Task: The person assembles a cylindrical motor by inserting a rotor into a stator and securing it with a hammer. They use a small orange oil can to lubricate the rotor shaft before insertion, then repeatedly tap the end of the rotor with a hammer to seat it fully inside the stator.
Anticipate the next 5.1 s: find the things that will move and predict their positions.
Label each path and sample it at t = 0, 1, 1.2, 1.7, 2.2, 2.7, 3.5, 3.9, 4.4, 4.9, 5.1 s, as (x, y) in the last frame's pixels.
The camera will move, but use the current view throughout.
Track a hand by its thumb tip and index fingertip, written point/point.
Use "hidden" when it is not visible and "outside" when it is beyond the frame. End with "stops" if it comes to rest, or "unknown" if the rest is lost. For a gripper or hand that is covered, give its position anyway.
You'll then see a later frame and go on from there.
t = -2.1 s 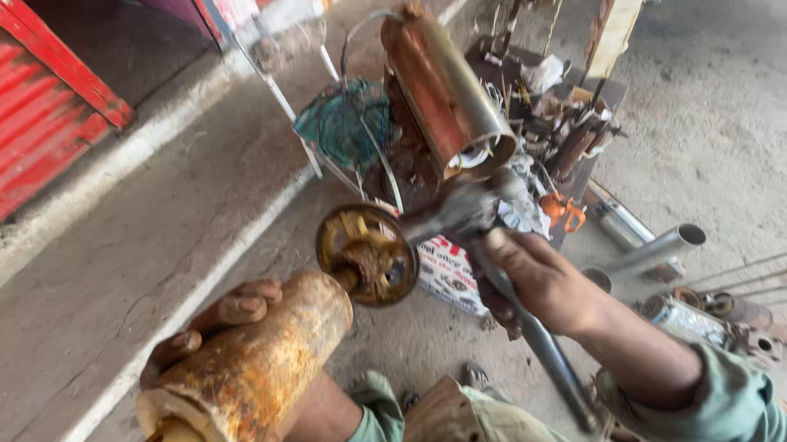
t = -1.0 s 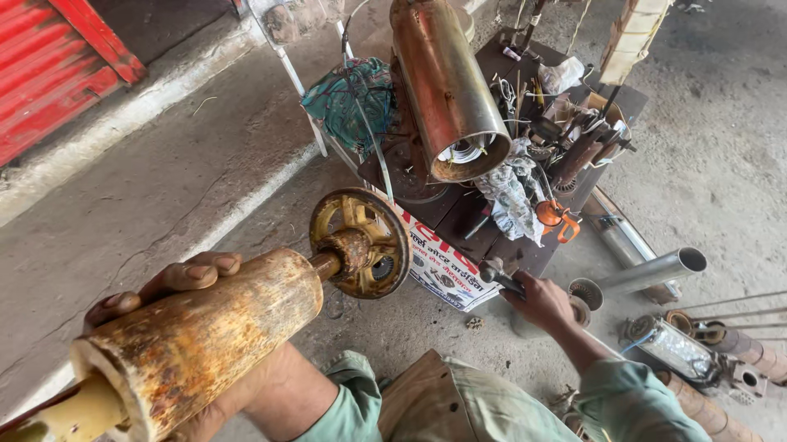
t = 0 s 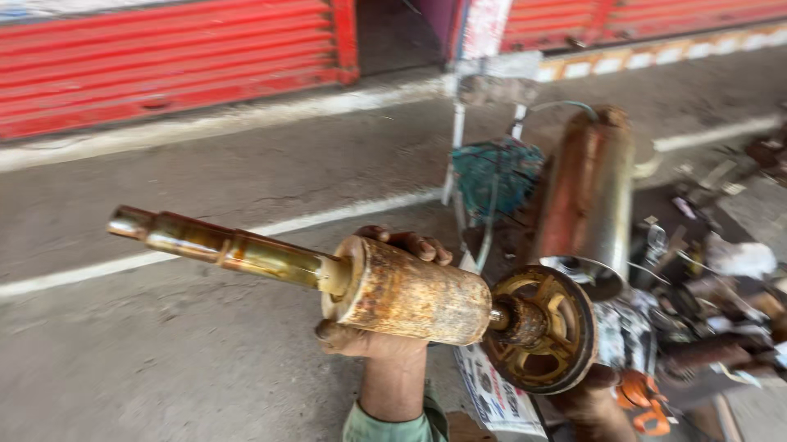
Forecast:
rusty rotor with shaft and end cap: (412, 295) (486, 335) (505, 422) outside (557, 404) (564, 371) (566, 349) (561, 351) (568, 343) (559, 339) (562, 335)
left hand: (320, 344)/(386, 237) (476, 279)/(517, 288) (507, 367)/(547, 362) (549, 439)/outside (565, 368)/(586, 383) (569, 337)/(589, 355) (560, 317)/(585, 347) (540, 395)/(552, 395) (538, 387)/(553, 389) (521, 372)/(544, 371) (518, 363)/(543, 366)
right hand: (573, 355)/(551, 307) outside outside outside outside outside outside outside (524, 441)/outside (502, 423)/outside (493, 416)/outside

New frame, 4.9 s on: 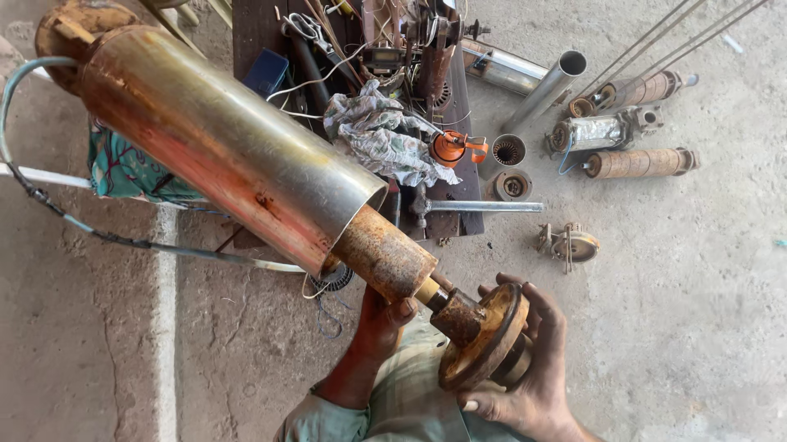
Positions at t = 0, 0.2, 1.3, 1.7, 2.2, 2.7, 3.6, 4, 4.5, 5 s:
rusty rotor with shaft and end cap: (384, 254) (381, 254) (345, 236) (351, 235) (357, 228) (373, 238) (364, 241) (359, 241) (359, 236) (389, 229)
cylindrical steel stator housing with cable: (221, 141) (221, 141) (221, 141) (221, 141) (221, 141) (221, 141) (243, 157) (236, 149) (234, 153) (260, 150)
left hand: (407, 305)/(405, 255) (400, 311)/(401, 259) (325, 259)/(371, 235) (343, 257)/(376, 227) (323, 251)/(381, 222) (273, 323)/(280, 280) (212, 110)/(204, 94) (211, 102)/(205, 88) (211, 97)/(204, 87) (239, 84)/(228, 85)
right hand: (468, 406)/(532, 283) (459, 413)/(525, 289) (400, 352)/(452, 238) (418, 344)/(466, 231) (411, 328)/(460, 220) (400, 312)/(444, 203) (344, 293)/(389, 176) (368, 285)/(400, 221) (377, 258)/(389, 231) (380, 263)/(405, 217)

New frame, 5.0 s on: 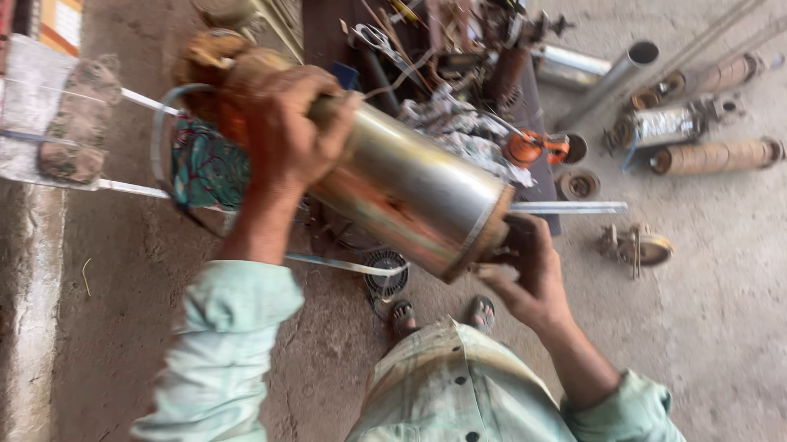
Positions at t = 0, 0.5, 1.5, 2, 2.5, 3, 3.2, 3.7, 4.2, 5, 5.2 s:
rusty rotor with shaft and end cap: (487, 235) (479, 236) (462, 239) (469, 231) (483, 237) (483, 234) (484, 234) (482, 237) (482, 229) (478, 219) (479, 218)
steel ball-peen hammer: (553, 207) (553, 207) (566, 205) (531, 270) (486, 335) (493, 340) (470, 312) (471, 327) (470, 324) (461, 295) (505, 306)
cylindrical steel stator housing with cable: (363, 160) (389, 165) (339, 162) (345, 158) (354, 166) (354, 169) (353, 167) (354, 171) (353, 163) (388, 181) (385, 176)
left hand: (350, 97)/(332, 98) (387, 99)/(361, 85) (342, 114)/(321, 103) (349, 107)/(332, 97) (401, 269)/(508, 226) (404, 263)/(502, 216) (406, 263)/(502, 217) (407, 271)/(505, 223) (404, 264)/(497, 215) (402, 261)/(488, 201) (400, 260)/(487, 200)
right hand: (480, 269)/(502, 222) (501, 274)/(534, 224) (539, 203)/(547, 169) (516, 253)/(528, 246) (468, 326)/(474, 324) (473, 319)/(480, 324) (465, 307)/(474, 313) (454, 319)/(464, 321) (450, 310)/(462, 312) (459, 278)/(477, 274) (488, 278)/(497, 279)

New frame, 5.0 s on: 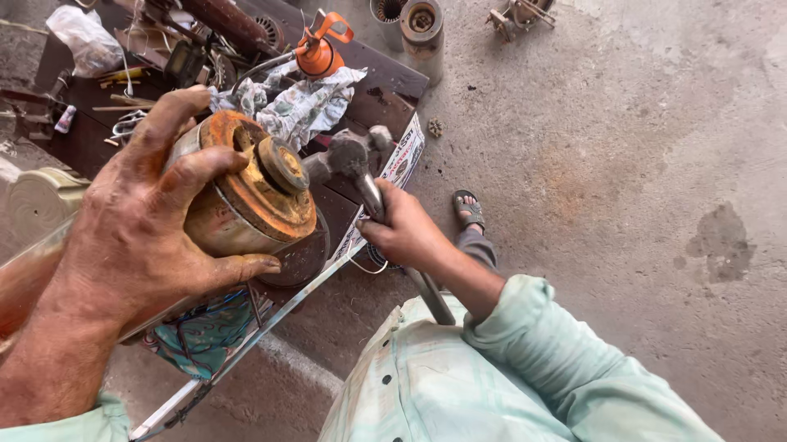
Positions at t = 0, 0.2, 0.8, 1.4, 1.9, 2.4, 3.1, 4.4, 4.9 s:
rusty rotor with shaft and end cap: (264, 174) (266, 171) (263, 171) (257, 162) (252, 160) (252, 160) (246, 155) (243, 147) (251, 149)
steel ball-peen hammer: (384, 221) (421, 188) (387, 220) (338, 144) (346, 140) (388, 102) (346, 132) (380, 143) (433, 88)
cylindrical steel stator housing with cable: (117, 252) (112, 251) (109, 253) (62, 244) (61, 234) (63, 235) (61, 245) (59, 261) (69, 263)
left hand: (267, 271)/(235, 156) (265, 273)/(236, 155) (270, 271)/(233, 147) (289, 254)/(155, 73) (290, 256)/(144, 73) (288, 260)/(142, 70) (288, 246)/(141, 61) (286, 234)/(151, 42) (285, 228)/(152, 50)
right hand: (370, 210)/(380, 191) (386, 185)/(398, 175) (369, 215)/(372, 191) (319, 150)/(323, 135) (327, 146)/(346, 137) (354, 118)/(364, 98) (326, 151)/(333, 131) (350, 154)/(369, 134) (375, 104)/(398, 88)

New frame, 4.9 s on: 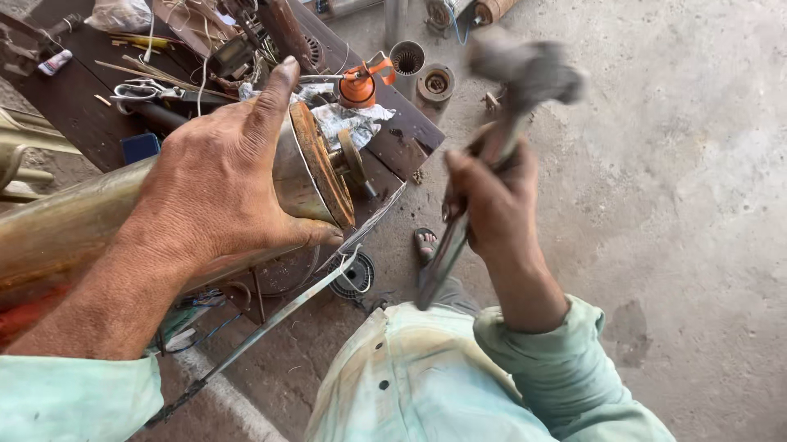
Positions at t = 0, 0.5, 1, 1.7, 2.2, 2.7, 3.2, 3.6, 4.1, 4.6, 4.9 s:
steel ball-peen hammer: (488, 160) (437, 178) (411, 229) (494, 213) (438, 227) (411, 216) (383, 222) (386, 229) (410, 192) (400, 188) (400, 188)
cylindrical steel stator housing with cable: (129, 227) (131, 234) (138, 226) (153, 224) (158, 225) (172, 226) (186, 228) (182, 231) (139, 227) (101, 195) (96, 187)
left hand: (333, 242)/(278, 61) (334, 239)/(280, 63) (319, 244)/(310, 126) (322, 244)/(309, 121) (319, 246)/(301, 129) (303, 253)/(289, 124) (308, 256)/(297, 133) (309, 254)/(299, 131) (333, 255)/(309, 104) (334, 177)/(274, 65) (327, 163)/(275, 70)
right hand: (437, 158)/(458, 150) (406, 188)/(414, 156) (390, 243)/(399, 230) (449, 209)/(459, 213) (414, 238)/(419, 215) (389, 221)/(396, 200) (379, 220)/(383, 202) (380, 231)/(379, 205) (372, 173)/(389, 163) (352, 174)/(336, 163) (372, 203)/(342, 126)

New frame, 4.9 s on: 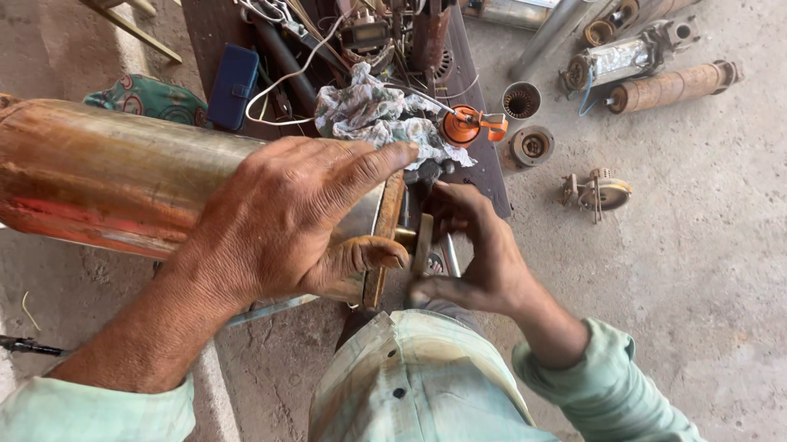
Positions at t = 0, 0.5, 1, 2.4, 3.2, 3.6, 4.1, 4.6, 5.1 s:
rusty rotor with shaft and end cap: (393, 239) (398, 236) (400, 238) (409, 229) hidden hidden hidden hidden hidden
cylindrical steel stator housing with cable: (178, 190) (178, 177) (174, 176) (178, 188) (396, 140) (441, 135) (66, 207) (161, 193) (205, 188)
left hand: (400, 271)/(408, 146) (405, 247)/(408, 154) (401, 254)/(393, 169) (388, 179)/(390, 107) (32, 423)/(74, 398) outside outside/(49, 140) (29, 236)/outside (50, 223)/outside
right hand: (416, 287)/(434, 198) (416, 295)/(437, 207) (411, 289)/(424, 241) (417, 272)/(432, 201) (458, 166)/(496, 120) (508, 188)/(544, 146) (461, 226)/(462, 222) (400, 239)/(426, 226) (429, 246)/(433, 241)

